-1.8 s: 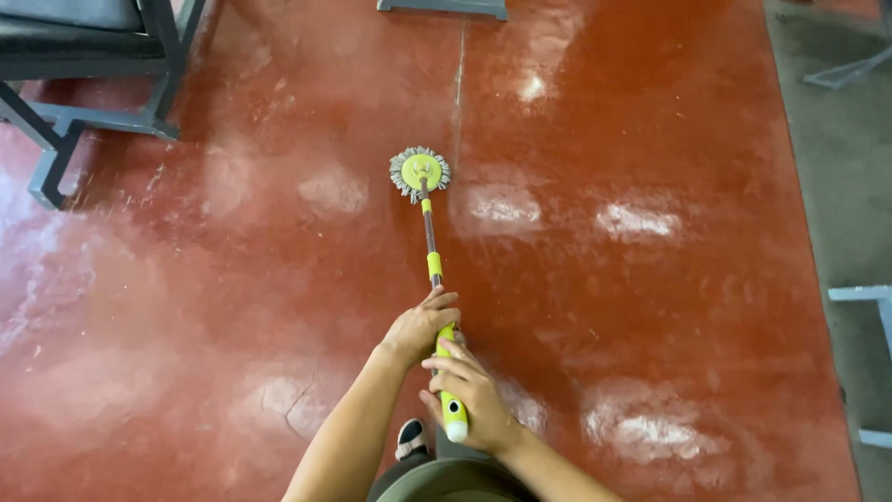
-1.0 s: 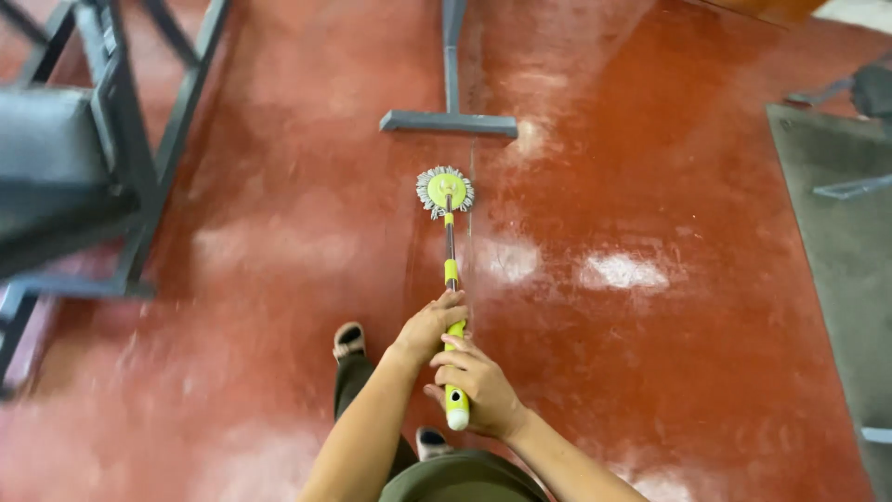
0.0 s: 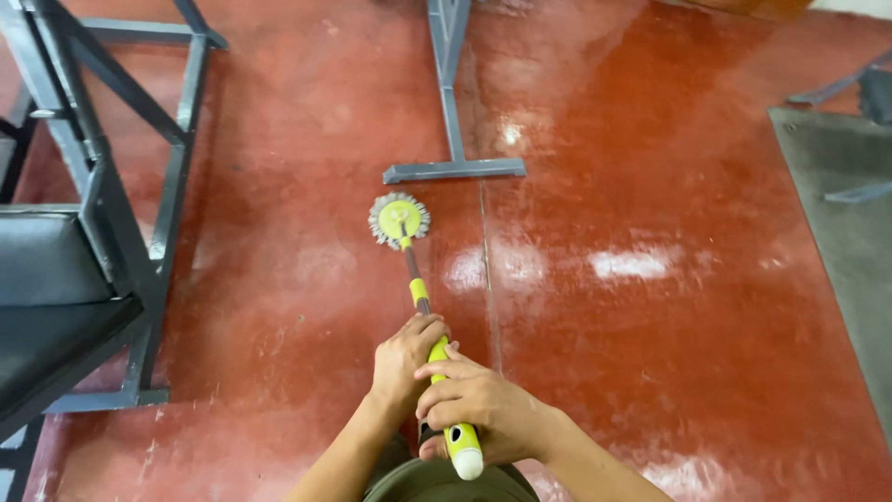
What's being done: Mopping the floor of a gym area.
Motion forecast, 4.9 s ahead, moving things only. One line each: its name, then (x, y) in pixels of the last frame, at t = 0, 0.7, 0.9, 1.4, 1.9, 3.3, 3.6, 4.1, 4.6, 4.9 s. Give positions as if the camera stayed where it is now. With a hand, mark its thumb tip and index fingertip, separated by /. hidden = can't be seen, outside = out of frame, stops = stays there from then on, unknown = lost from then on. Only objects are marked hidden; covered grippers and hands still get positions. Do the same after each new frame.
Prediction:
lime-green spin mop with metal pole: (418, 290) (320, 166) (270, 106) outside outside outside outside outside outside outside
left hand: (448, 345)/(443, 336) (365, 222)/(364, 209) (321, 172)/(317, 163) (262, 125)/(259, 103) outside outside outside outside outside outside
right hand: (425, 457)/(441, 436) (314, 259)/(326, 231) (244, 166)/(263, 171) (189, 22)/(214, 41) outside outside outside outside outside outside

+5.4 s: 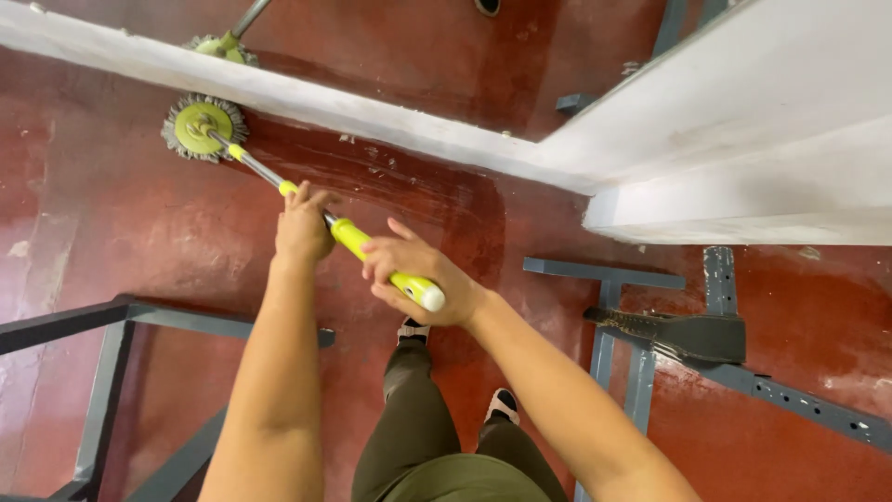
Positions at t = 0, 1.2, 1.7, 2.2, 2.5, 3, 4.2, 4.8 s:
lime-green spin mop with metal pole: (287, 188) (811, 451) (580, 341) (279, 232) (351, 275) (641, 428) (246, 337) (467, 452)
left hand: (322, 224)/(340, 204) (760, 456)/(767, 457) (584, 358)/(589, 358) (305, 273)/(289, 226) (346, 297)/(325, 245) (637, 426)/(643, 402) (302, 366)/(271, 329) (483, 432)/(471, 403)
right hand: (374, 290)/(381, 288) outside outside (366, 296)/(372, 299) (455, 319)/(460, 326) outside (337, 398)/(343, 384) outside

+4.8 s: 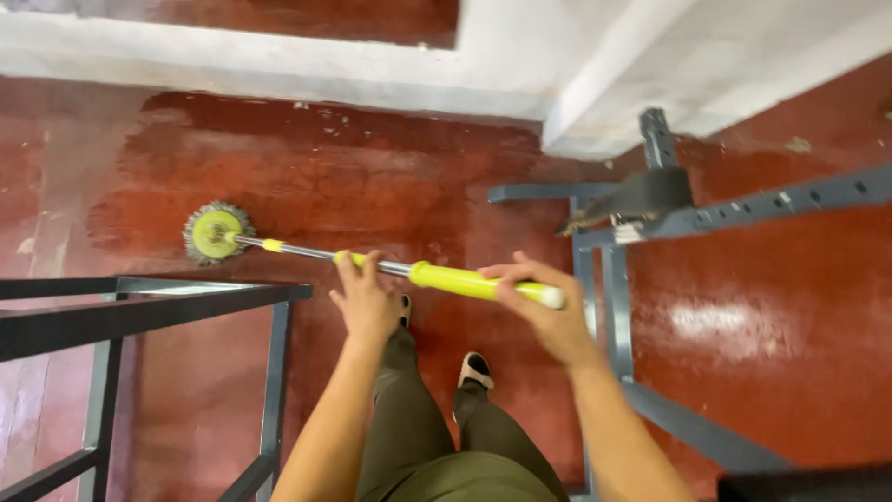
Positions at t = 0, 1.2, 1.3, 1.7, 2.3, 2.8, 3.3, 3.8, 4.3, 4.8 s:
lime-green spin mop with metal pole: (343, 258) (667, 500) outside outside outside outside outside outside outside outside
left hand: (399, 286)/(380, 255) (648, 481)/(649, 478) (647, 490)/(642, 487) outside outside outside outside outside outside outside
right hand: (490, 285)/(495, 286) outside outside outside outside outside outside outside outside outside

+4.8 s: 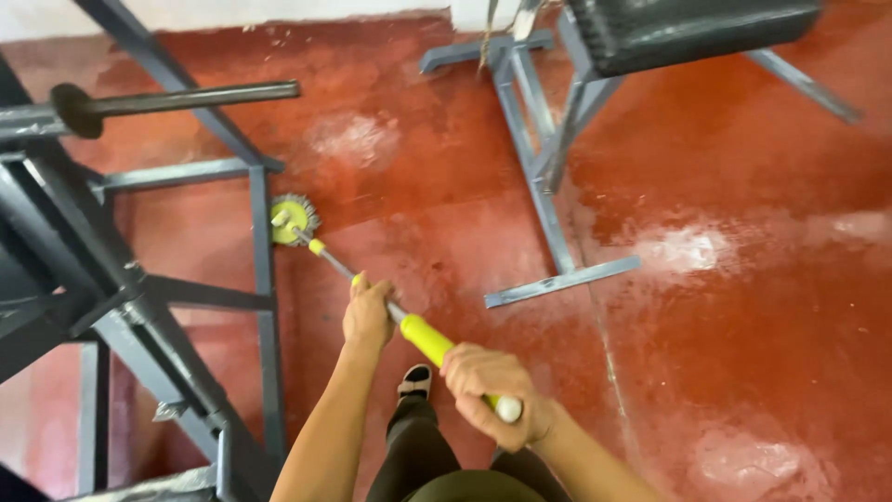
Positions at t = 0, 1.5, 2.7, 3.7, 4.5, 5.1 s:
lime-green spin mop with metal pole: (357, 279) (736, 374) (407, 452) outside outside outside
left hand: (386, 309)/(393, 298) (711, 391)/(722, 374) (439, 423)/(435, 412) outside/(769, 493) outside outside
right hand: (459, 402)/(473, 413) outside outside outside outside outside

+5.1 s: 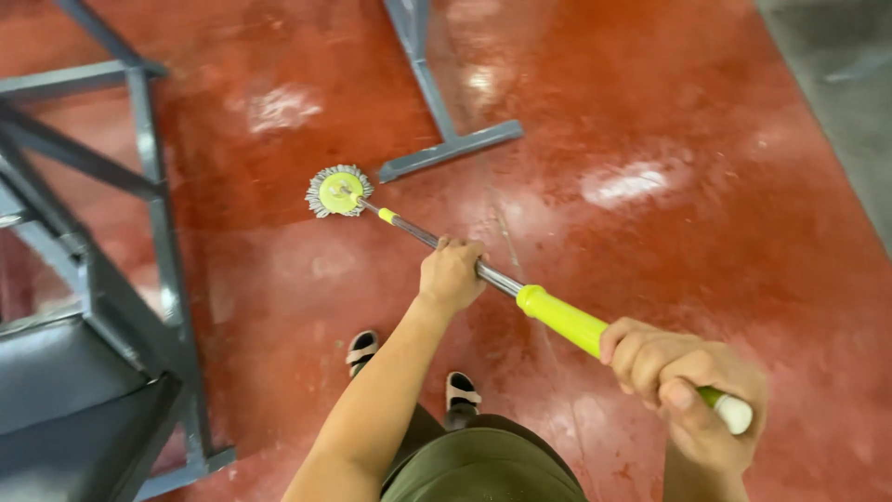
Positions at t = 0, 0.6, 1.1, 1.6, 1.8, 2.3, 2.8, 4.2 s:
lime-green spin mop with metal pole: (435, 243) (377, 305) (234, 312) (474, 332) (611, 358) (632, 400) (308, 470) outside
left hand: (480, 261)/(476, 258) (426, 315)/(421, 313) (315, 312)/(306, 315) (512, 331)/(505, 328) (615, 363)/(613, 361) (650, 408)/(649, 403) (374, 427)/(368, 424) outside
right hand: (672, 397)/(668, 415) (603, 442)/(606, 442) (358, 428)/(371, 436) outside outside outside outside outside

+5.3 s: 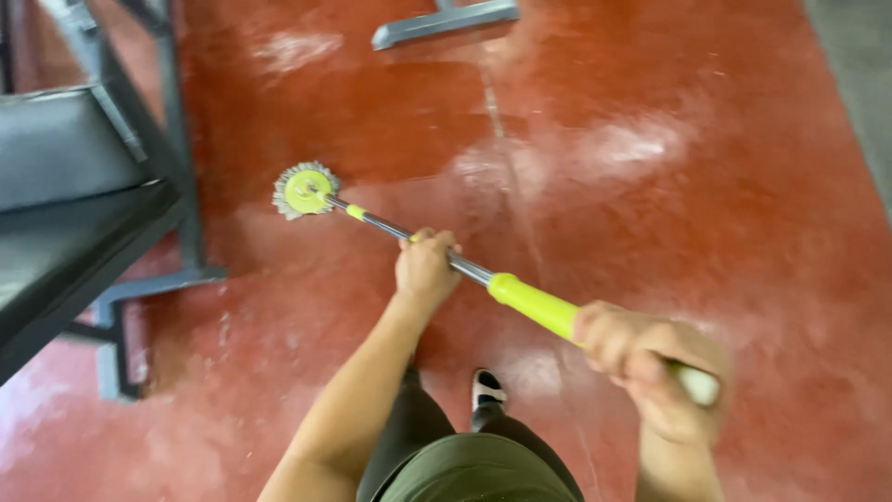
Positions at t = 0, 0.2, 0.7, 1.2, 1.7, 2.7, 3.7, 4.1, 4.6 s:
lime-green spin mop with metal pole: (410, 238) (565, 269) (688, 317) (393, 344) (279, 358) (701, 455) outside outside outside
left hand: (452, 256)/(450, 254) (580, 289)/(578, 290) (693, 342)/(694, 339) (449, 332)/(446, 328) (346, 356)/(349, 340) (704, 469)/(709, 465) (440, 460)/(440, 462) outside outside
right hand: (641, 371)/(642, 388) outside outside outside outside outside outside outside outside

